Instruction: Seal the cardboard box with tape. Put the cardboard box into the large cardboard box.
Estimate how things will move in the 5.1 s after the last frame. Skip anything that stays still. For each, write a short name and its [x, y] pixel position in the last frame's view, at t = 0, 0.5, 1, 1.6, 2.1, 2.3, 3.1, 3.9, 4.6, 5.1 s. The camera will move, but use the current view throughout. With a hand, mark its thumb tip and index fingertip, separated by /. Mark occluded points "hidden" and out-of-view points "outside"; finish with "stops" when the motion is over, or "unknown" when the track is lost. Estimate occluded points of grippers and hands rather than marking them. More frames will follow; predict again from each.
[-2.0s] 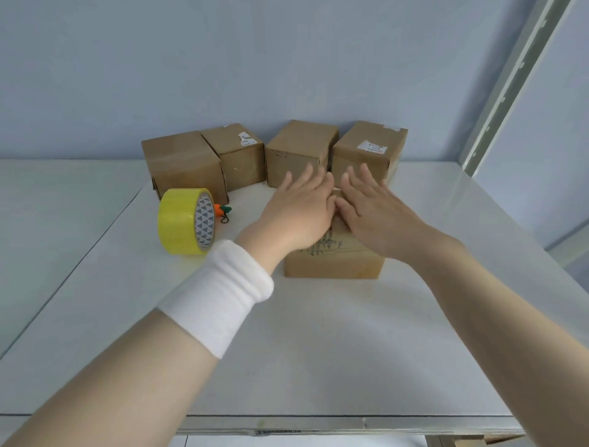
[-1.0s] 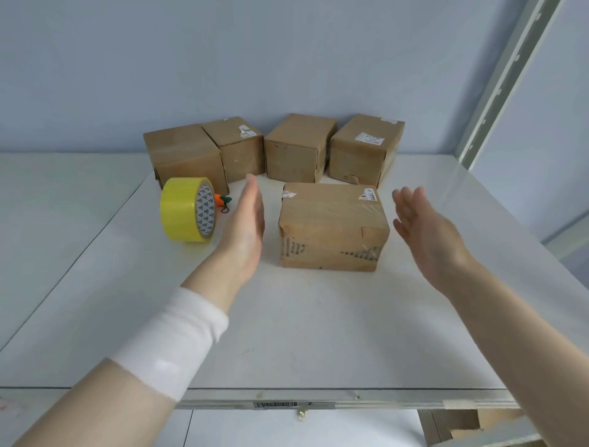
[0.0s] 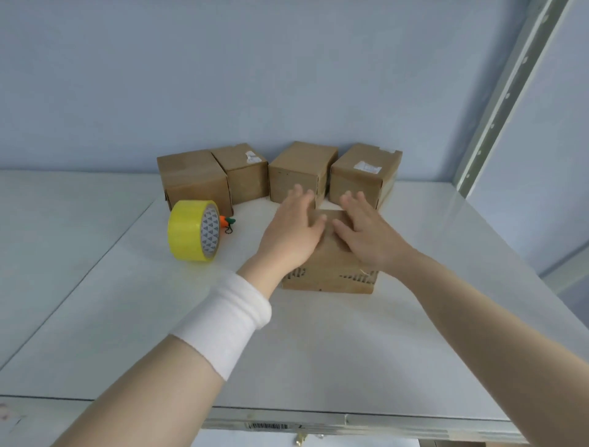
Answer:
small taped cardboard box with torn labels: [330, 253] [343, 249] outside hidden hidden outside outside outside outside hidden
left hand: [322, 208]/[310, 184] [305, 230]/[310, 229] [410, 389]/[447, 382] unknown
right hand: [336, 212]/[343, 190] [382, 230]/[372, 221] outside unknown

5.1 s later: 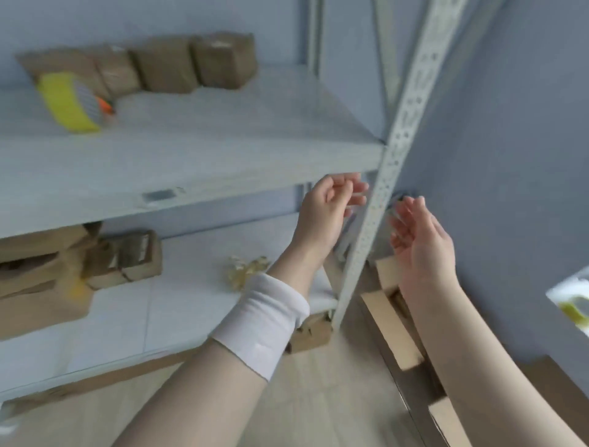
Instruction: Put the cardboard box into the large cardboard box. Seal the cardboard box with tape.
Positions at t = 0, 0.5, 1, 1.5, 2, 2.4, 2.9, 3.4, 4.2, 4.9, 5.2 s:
small cardboard box with white label and black scribble: [225, 61] [225, 61] [225, 61] [229, 50] [205, 15] outside outside [162, 22] [170, 91] stops
yellow tape roll: [70, 102] [70, 102] [70, 102] [70, 102] [70, 102] [70, 102] [70, 102] [70, 102] [70, 102] [68, 128] [50, 99]
orange carrot-shaped box cutter: [105, 106] [105, 106] [105, 106] [105, 106] [105, 106] [105, 106] [105, 106] [105, 106] [105, 106] [76, 96] [56, 54]
left hand: [347, 186]/[360, 182] [169, 91]/[171, 88] [213, 34]/[196, 25] [237, 46]/[212, 43] [218, 29]/[189, 11] outside/[161, 4] [171, 12]/[137, 0] [143, 22]/[161, 36] [51, 48]/[67, 60] [35, 94]/[42, 89] [30, 53]/[44, 63]
right hand: [413, 199]/[400, 200] [247, 76]/[250, 92] [235, 31]/[247, 55] [236, 50]/[233, 53] [215, 23]/[231, 18] outside [151, 34]/outside [168, 35]/[197, 5] [132, 10]/[154, 0] [26, 72]/[33, 76] [16, 35]/[27, 32]

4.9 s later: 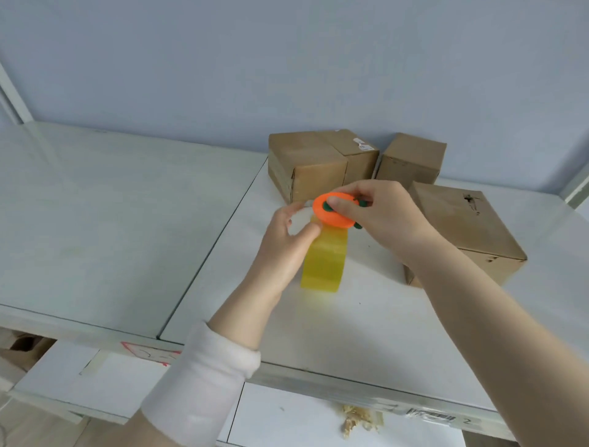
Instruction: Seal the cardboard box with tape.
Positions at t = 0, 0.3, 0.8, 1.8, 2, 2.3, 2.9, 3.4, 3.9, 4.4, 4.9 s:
yellow tape roll: [325, 255] [342, 237] [471, 176] [501, 218] [507, 209] [500, 194] [491, 181] [490, 180] [513, 196] [524, 198] [527, 309]
orange carrot-shaped box cutter: [337, 210] [360, 179] [506, 121] [534, 275] stops
left hand: [324, 223]/[314, 201] [359, 192]/[353, 194] [508, 114]/[481, 135] [517, 162]/[524, 172] [506, 157]/[505, 163] [469, 169]/[475, 173] [450, 185]/[444, 189] [451, 182]/[438, 189] [454, 188]/[438, 181] [459, 189]/[438, 190] [473, 189]/[438, 200]
right hand: [326, 196]/[323, 196] [351, 167]/[362, 163] [523, 92]/[503, 115] [580, 238]/[534, 227] [533, 216]/[513, 218] [525, 190]/[502, 191] [508, 157]/[499, 166] [505, 153]/[488, 169] [527, 158]/[505, 180] [540, 176]/[510, 197] [556, 278]/[511, 297]

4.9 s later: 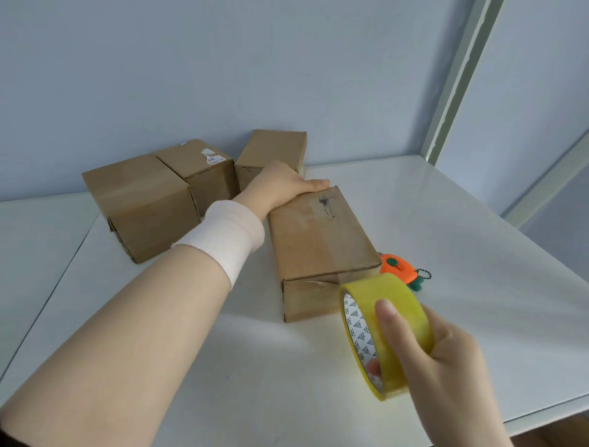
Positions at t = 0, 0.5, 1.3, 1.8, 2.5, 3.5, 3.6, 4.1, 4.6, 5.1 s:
small cardboard box with white label and black scribble: [322, 251] [325, 256] [312, 228] [313, 219] [323, 218] stops
yellow tape roll: [386, 335] [381, 330] [362, 283] [357, 276] [367, 296] [359, 288] [361, 289] [363, 290] [362, 289] [368, 307]
orange carrot-shaped box cutter: [399, 270] [399, 270] [399, 270] [399, 270] [399, 270] [393, 242] [402, 217] [367, 221] [364, 221] [349, 193]
left hand: [331, 183]/[307, 199] [358, 201]/[345, 167] [372, 220]/[368, 183] [370, 220]/[381, 197] [358, 188]/[347, 199] [347, 237]/[349, 246] [347, 236]/[350, 246] [346, 236]/[350, 243] [346, 237]/[349, 244] [363, 248]/[370, 257]
right hand: [388, 316]/[365, 331] [378, 300]/[357, 322] [353, 244]/[354, 276] [344, 263]/[343, 274] [359, 259]/[352, 272] [398, 240]/[403, 230] [404, 216]/[400, 201] [355, 231]/[352, 215] [359, 232]/[348, 220] [340, 200]/[342, 179]

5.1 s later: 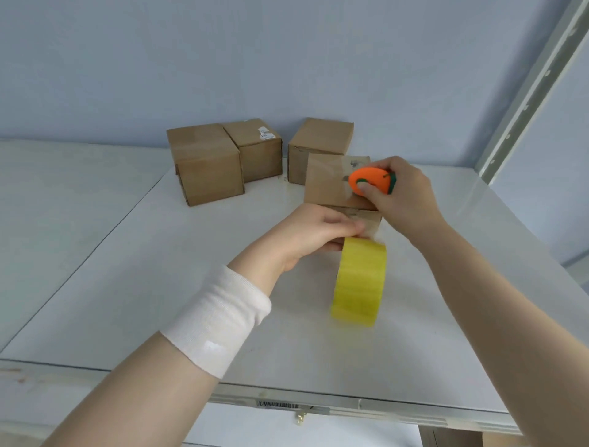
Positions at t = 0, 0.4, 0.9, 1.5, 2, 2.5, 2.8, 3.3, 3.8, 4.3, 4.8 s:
small cardboard box with white label and black scribble: [339, 193] [339, 193] [339, 193] [339, 193] [342, 196] [333, 224] [332, 222] [336, 220] [328, 218] [325, 222] [325, 228]
yellow tape roll: [359, 280] [295, 253] [208, 235] [214, 232] [222, 197] stops
orange carrot-shaped box cutter: [371, 181] [322, 179] [227, 175] [238, 187] [251, 197] stops
left hand: [364, 225]/[368, 234] [301, 194]/[307, 202] [201, 179]/[208, 188] [212, 179]/[190, 162] [364, 211]/[357, 193] [332, 178]/[332, 151] [330, 178]/[330, 153] [330, 175]/[321, 155] [300, 181]/[296, 175] [318, 198]/[288, 180] [222, 159]/[216, 172]
right hand: [358, 183]/[365, 166] [299, 173]/[304, 168] [200, 173]/[204, 160] [219, 167]/[234, 157] [355, 165]/[351, 163] [331, 181]/[334, 155] [329, 179]/[332, 158] [339, 183]/[339, 158] [335, 211]/[344, 177] [352, 206]/[355, 181] [270, 149]/[295, 119]

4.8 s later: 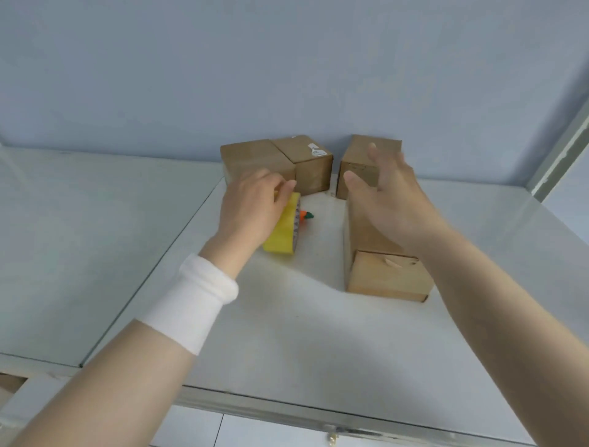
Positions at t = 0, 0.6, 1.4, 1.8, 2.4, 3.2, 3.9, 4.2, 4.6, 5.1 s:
yellow tape roll: [283, 224] [278, 254] [381, 210] [403, 208] [424, 190] [424, 182] [424, 184] [430, 190] [436, 198] [467, 281]
orange carrot-shaped box cutter: [305, 216] [293, 202] [470, 194] [450, 276] [450, 276] [450, 276] [450, 276] [450, 276] [450, 276] hidden
left hand: [289, 177]/[279, 189] [272, 216]/[276, 208] [390, 145]/[374, 154] [405, 144]/[401, 149] [405, 164]/[406, 166] [392, 188]/[395, 191] [392, 191]/[398, 190] [402, 183]/[396, 194] [401, 189]/[395, 194] [415, 187]/[401, 196]
right hand: [348, 170]/[368, 140] [273, 195]/[276, 194] [464, 176]/[470, 186] [456, 250]/[462, 245] [436, 177]/[434, 177] [428, 162]/[425, 178] [427, 162]/[413, 185] [434, 167]/[417, 180] [434, 172]/[424, 194] [483, 230]/[452, 264]

